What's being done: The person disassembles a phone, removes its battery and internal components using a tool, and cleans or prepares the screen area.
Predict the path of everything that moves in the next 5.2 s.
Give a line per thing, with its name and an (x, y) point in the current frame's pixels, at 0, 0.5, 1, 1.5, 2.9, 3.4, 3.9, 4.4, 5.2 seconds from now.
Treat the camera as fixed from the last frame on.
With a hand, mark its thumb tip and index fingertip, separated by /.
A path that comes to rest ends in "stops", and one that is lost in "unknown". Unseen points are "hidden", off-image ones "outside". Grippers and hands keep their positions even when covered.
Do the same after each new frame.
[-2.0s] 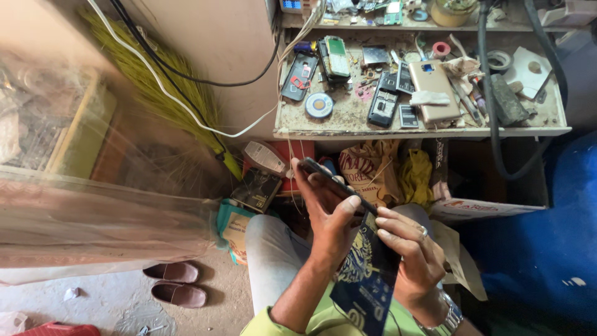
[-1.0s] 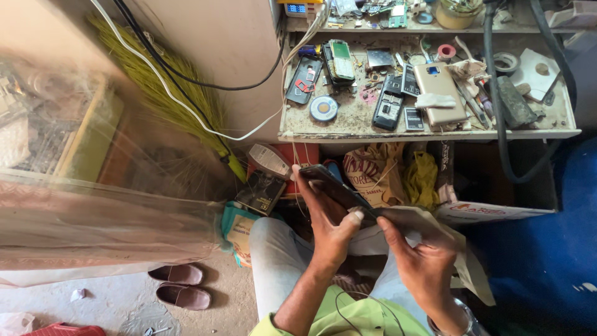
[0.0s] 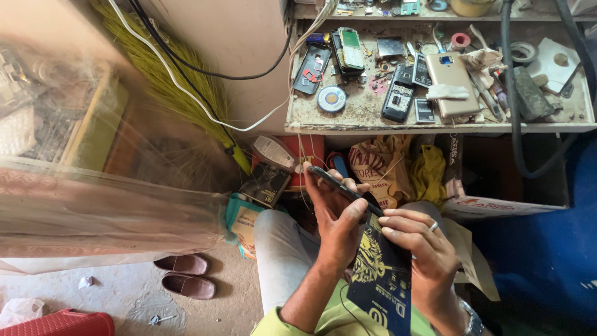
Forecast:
black smartphone: (344, 192) (343, 194) (349, 200) (343, 207) (349, 198) (350, 196) (355, 206) (361, 205) (361, 206)
dark plastic sheet with gold lion print: (381, 274) (389, 267) (393, 251) (356, 291) (419, 213) (416, 215) (427, 195) (432, 204) (418, 206)
left hand: (362, 204)/(310, 160) (363, 208)/(306, 165) (353, 220)/(319, 163) (312, 212)/(332, 164) (359, 201)/(343, 181) (359, 202)/(348, 173) (376, 238)/(346, 169) (383, 233)/(339, 175) (392, 229)/(328, 178)
right hand: (375, 244)/(386, 230) (377, 235)/(392, 225) (383, 237)/(388, 226) (371, 260)/(372, 249) (375, 224)/(379, 211) (368, 227)/(373, 216) (377, 222)/(380, 221) (379, 214)/(393, 207) (382, 212)/(393, 204)

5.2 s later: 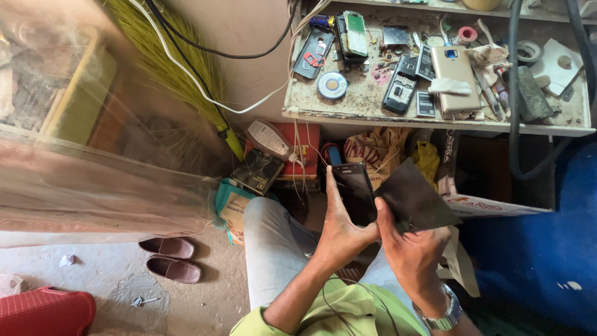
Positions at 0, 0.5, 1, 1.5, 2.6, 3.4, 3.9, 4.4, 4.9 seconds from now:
dark plastic sheet with gold lion print: (415, 198) (410, 197) (406, 188) (410, 186) (407, 210) (411, 214) (410, 197) (423, 200) (437, 200)
left hand: (386, 219)/(325, 164) (387, 219)/(323, 164) (385, 223)/(326, 163) (379, 228)/(327, 164) (380, 229)/(335, 166) (377, 233)/(331, 166) (384, 226)/(321, 167) (383, 224)/(321, 165) (375, 224)/(326, 166)
right hand: (377, 202)/(389, 194) (375, 197)/(383, 192) (374, 194)/(381, 190) (372, 202)/(379, 206) (374, 204)/(387, 191) (369, 206)/(376, 199) (370, 199)/(380, 196) (371, 198)/(383, 196) (374, 205)/(384, 203)

